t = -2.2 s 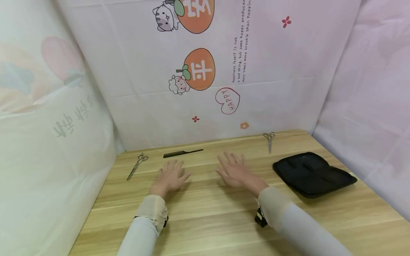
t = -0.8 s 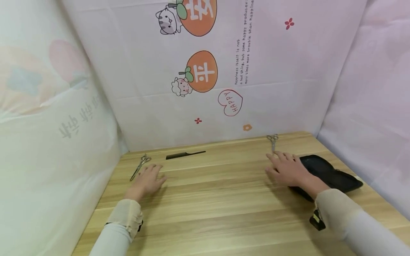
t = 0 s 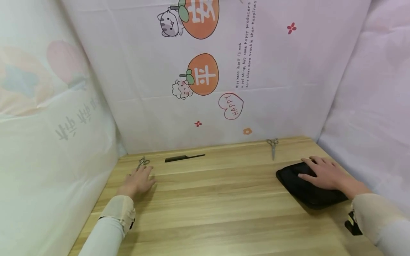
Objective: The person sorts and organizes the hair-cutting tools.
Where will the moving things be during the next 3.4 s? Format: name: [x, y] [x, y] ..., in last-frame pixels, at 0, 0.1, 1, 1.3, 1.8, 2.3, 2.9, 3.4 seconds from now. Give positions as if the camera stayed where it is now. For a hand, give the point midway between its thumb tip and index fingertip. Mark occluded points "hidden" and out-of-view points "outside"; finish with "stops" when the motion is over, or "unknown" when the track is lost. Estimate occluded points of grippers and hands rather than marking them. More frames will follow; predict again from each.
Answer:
left hand: [158, 173] [157, 173] [146, 172] [144, 170] [143, 169] [142, 169] [140, 172] [138, 173]
right hand: [304, 167] [306, 168] [316, 178] stops

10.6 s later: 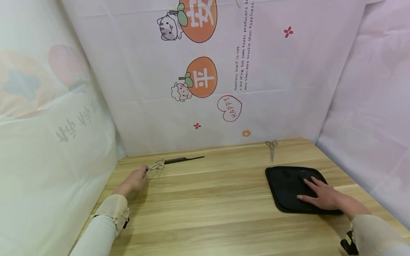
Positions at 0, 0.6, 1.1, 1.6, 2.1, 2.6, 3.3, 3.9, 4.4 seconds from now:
silver thinning scissors: [151, 169] [154, 171] [154, 171] [156, 171] [159, 170] [161, 170] [163, 169] stops
black zippered tool case: [303, 190] [298, 191] [292, 192] [285, 192] [278, 193] hidden hidden [269, 192] [270, 192]
left hand: [152, 173] [155, 174] [156, 175] [158, 175] [160, 174] [163, 174] [165, 174] stops
right hand: [307, 188] [301, 189] [295, 190] [289, 190] [282, 191] unknown

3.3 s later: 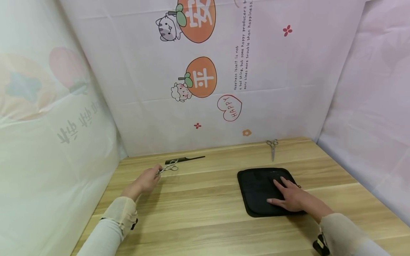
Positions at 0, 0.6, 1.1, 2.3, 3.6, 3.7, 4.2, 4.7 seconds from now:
silver thinning scissors: [163, 169] [166, 169] [166, 169] [170, 169] [176, 169] [177, 169] [179, 169] [181, 169]
black zippered tool case: hidden [270, 191] [270, 192] [267, 192] [251, 193] [250, 193] [244, 193] [240, 193]
left hand: [166, 174] [169, 173] [169, 173] [172, 172] [179, 172] [179, 172] [181, 171] [184, 171]

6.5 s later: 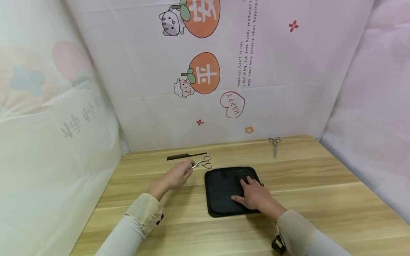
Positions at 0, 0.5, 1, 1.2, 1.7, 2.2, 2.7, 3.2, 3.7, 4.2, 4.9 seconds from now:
silver thinning scissors: [196, 165] [197, 165] [203, 165] [207, 167] [211, 168] [214, 169] [217, 173] [220, 175] stops
black zippered tool case: [233, 191] [227, 190] stops
left hand: [198, 168] [200, 168] [206, 168] [208, 169] [213, 171] [216, 173] [218, 176] [221, 177] stops
right hand: [241, 189] [236, 188] [234, 189] [234, 190] [234, 191] [237, 180] [235, 173] [230, 177] [231, 178] [231, 178] [233, 176]

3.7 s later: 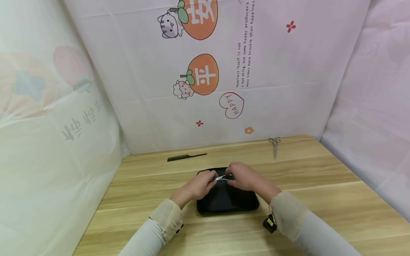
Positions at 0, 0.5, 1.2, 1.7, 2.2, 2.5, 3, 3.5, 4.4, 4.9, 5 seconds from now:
silver thinning scissors: [220, 178] [221, 178] [221, 176] [227, 173] [231, 170] [232, 169] [233, 170] stops
left hand: [222, 181] [222, 181] [220, 179] [215, 179] [209, 181] [209, 184] [214, 191] stops
right hand: [230, 179] [230, 178] [233, 176] [239, 172] [245, 171] [246, 170] [246, 171] stops

